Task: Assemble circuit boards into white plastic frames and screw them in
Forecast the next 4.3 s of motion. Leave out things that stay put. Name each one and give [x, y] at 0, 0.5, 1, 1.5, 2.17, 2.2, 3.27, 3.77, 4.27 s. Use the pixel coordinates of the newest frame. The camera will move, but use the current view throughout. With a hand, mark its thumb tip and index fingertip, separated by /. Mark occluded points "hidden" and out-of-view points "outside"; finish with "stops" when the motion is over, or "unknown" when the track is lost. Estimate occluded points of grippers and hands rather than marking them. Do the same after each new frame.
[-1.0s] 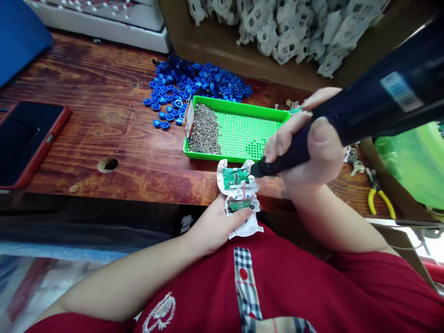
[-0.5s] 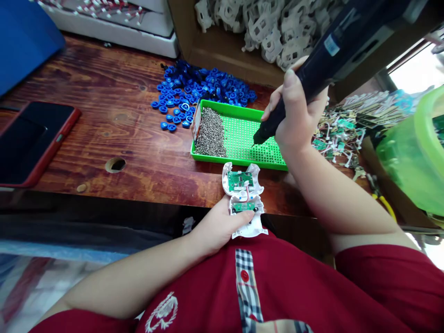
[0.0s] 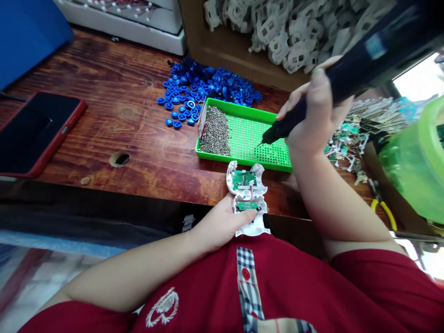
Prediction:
dark electric screwdriver: [350, 74] [335, 113] [332, 118] [335, 119] [333, 134] [336, 133] [335, 75] hidden [320, 202]
left hand: [262, 211]/[260, 193] [263, 212]/[259, 193] [263, 213]/[259, 193] [263, 213]/[258, 193] [264, 214]/[260, 193] [264, 214]/[260, 193] [259, 220]/[256, 188] stops
right hand: [318, 73]/[325, 72] [304, 112]/[306, 107] [303, 118]/[305, 112] [308, 117]/[312, 113] [308, 146]/[318, 127] [314, 137]/[321, 122] [297, 75]/[307, 77] unknown

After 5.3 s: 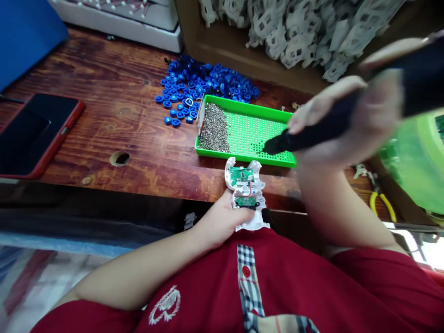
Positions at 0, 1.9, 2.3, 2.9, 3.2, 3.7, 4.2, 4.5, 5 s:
dark electric screwdriver: [343, 116] hidden hidden [426, 153] stops
white plastic frame with two circuit boards: [246, 191] [248, 198] [254, 198] [270, 209] [271, 212] [275, 199] [273, 201] [275, 200] [279, 209]
left hand: [259, 215]/[258, 186] [270, 217]/[252, 175] [268, 219]/[260, 195] [279, 227]/[273, 188] [279, 228]/[274, 182] [270, 228]/[273, 200] [268, 234]/[274, 212] [265, 234]/[275, 215] [255, 235]/[274, 217]

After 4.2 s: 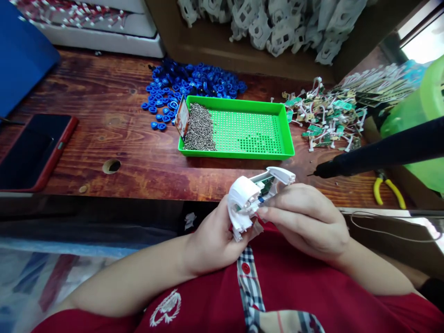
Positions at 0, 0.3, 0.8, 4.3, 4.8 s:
white plastic frame with two circuit boards: [255, 197] [256, 196] [260, 205] hidden hidden
left hand: [253, 230]/[258, 208] [250, 230]/[258, 211] [242, 232]/[257, 213] unknown
right hand: [271, 220]/[262, 213] [272, 219]/[261, 214] [277, 215]/[269, 216] outside outside

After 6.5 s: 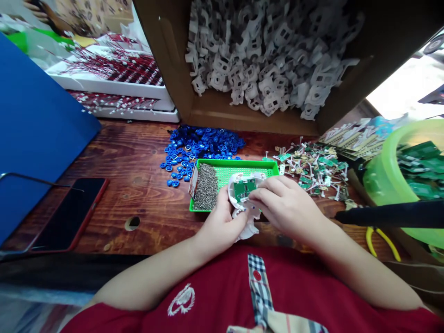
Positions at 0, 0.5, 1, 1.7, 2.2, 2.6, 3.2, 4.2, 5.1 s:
white plastic frame: [246, 203] [245, 205] [241, 208] [219, 207] [215, 206] [219, 204] [223, 205] [245, 193] [242, 195]
rectangular green circuit board: [243, 190] [244, 188] [240, 189] [219, 189] [215, 192] [218, 186] [222, 187] [242, 182] [240, 183]
blue plastic button: hidden hidden hidden hidden hidden [225, 213] [225, 213] hidden [241, 203]
left hand: [252, 208]/[244, 187] [252, 208]/[242, 186] [241, 195]/[238, 184] [219, 195]/[223, 193] [210, 222]/[215, 184] [217, 230]/[217, 186] [236, 218]/[221, 188] [253, 205]/[254, 196] [238, 207]/[240, 197]
right hand: [254, 204]/[253, 200] [252, 203]/[252, 199] [265, 196]/[269, 179] [249, 161]/[247, 164] [235, 159]/[239, 158] [230, 220]/[227, 215] [232, 223]/[226, 217] [264, 156]/[266, 153] [254, 205]/[256, 192]

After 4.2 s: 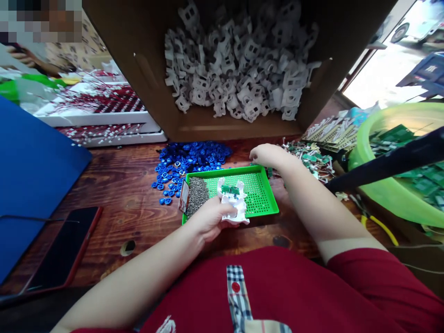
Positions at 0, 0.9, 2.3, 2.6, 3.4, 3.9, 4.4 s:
narrow green circuit board with wire: hidden [229, 208] [239, 190] [240, 184] [241, 183] [234, 202] [234, 205]
small black plastic bracket: hidden hidden hidden [165, 152] [226, 198] [224, 205] [228, 210]
left hand: [242, 213]/[243, 203] [223, 218]/[223, 208] [177, 148]/[172, 145] [174, 154]/[171, 144] [232, 204]/[229, 190] [232, 207]/[225, 200] [235, 214]/[226, 205]
right hand: [251, 162]/[253, 158] [237, 214]/[237, 201] [247, 200]/[246, 192] [248, 192]/[250, 184] [250, 197]/[247, 185] [245, 210]/[238, 201] [246, 215]/[241, 209]

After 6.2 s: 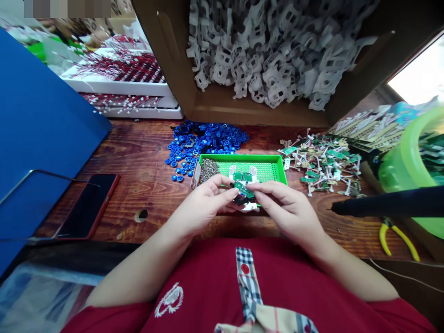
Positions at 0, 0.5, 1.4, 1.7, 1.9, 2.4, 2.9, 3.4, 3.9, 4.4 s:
narrow green circuit board with wire: [244, 191] [242, 192] [243, 191] [242, 192] [242, 193] [245, 193] [247, 204] stops
small black plastic bracket: [239, 199] [238, 201] [240, 202] [239, 202] [239, 202] [242, 204] [243, 213] stops
left hand: [243, 192]/[234, 188] [241, 195]/[235, 190] [240, 195]/[233, 188] [240, 194]/[233, 189] [241, 194]/[233, 189] [241, 196]/[245, 193] [244, 205]/[248, 202] [244, 207]/[247, 207] [246, 210]/[248, 210] [244, 208]/[251, 207]
right hand: [257, 198]/[246, 190] [256, 198]/[246, 194] [260, 202]/[249, 197] [262, 205]/[248, 199] [259, 204]/[249, 195] [263, 210]/[255, 194] [262, 212]/[249, 210] [259, 213]/[253, 214] [261, 215]/[256, 218] [267, 214]/[256, 209]

